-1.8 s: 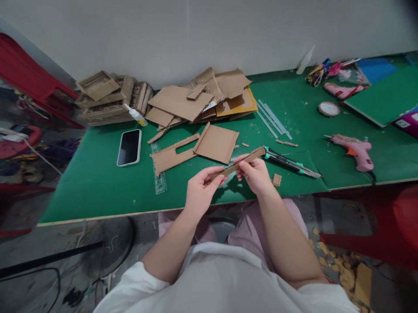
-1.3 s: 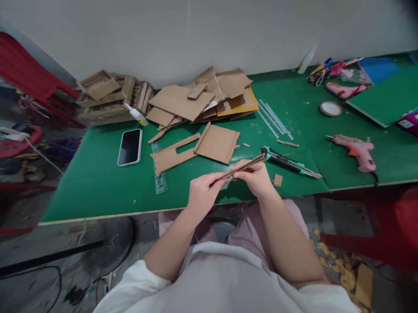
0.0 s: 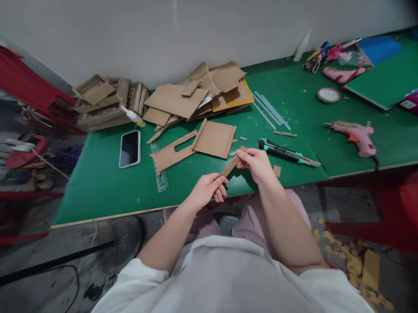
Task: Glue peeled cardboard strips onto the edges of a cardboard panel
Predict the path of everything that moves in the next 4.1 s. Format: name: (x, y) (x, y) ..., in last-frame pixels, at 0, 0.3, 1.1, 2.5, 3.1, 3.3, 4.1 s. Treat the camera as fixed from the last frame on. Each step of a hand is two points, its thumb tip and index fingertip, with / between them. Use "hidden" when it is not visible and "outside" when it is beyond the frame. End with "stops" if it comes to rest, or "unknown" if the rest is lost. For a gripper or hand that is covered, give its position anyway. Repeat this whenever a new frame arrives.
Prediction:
narrow cardboard strip: (229, 168) (230, 168) (233, 165) (226, 185) (228, 167) (229, 163) (232, 148)
narrow cardboard strip: (230, 168) (231, 168) hidden (228, 186) hidden hidden (247, 149)
left hand: (227, 176)/(228, 182) (226, 179)/(228, 183) (235, 171)/(237, 177) (227, 176)/(235, 180) (233, 164)/(237, 165) (240, 161)/(241, 162) (235, 153)/(235, 152)
right hand: (236, 151)/(238, 156) (241, 147)/(242, 153) (236, 166)/(235, 161) (232, 159)/(226, 157) (232, 156)/(230, 151) (237, 153)/(234, 147) (243, 140)/(245, 131)

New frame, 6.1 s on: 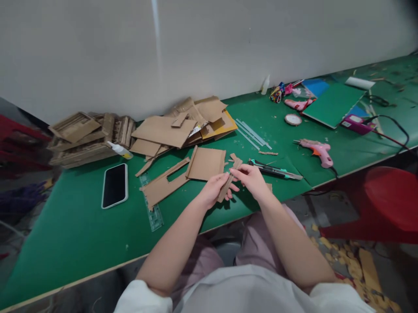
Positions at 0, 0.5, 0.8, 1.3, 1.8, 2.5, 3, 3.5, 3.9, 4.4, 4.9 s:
narrow cardboard strip: (229, 181) (242, 168) (241, 168) (241, 170) (244, 170) (242, 170) (242, 170) (242, 172) (238, 168) stops
left hand: (229, 171)/(237, 179) (232, 177)/(232, 174) stops
right hand: (232, 170)/(233, 174) (234, 170)/(234, 170) (234, 171)/(233, 168) (237, 169)/(237, 167) (233, 176)/(233, 170) (237, 172)/(234, 167) (236, 172)/(234, 168) (234, 174)/(233, 170) (236, 173)/(235, 165) stops

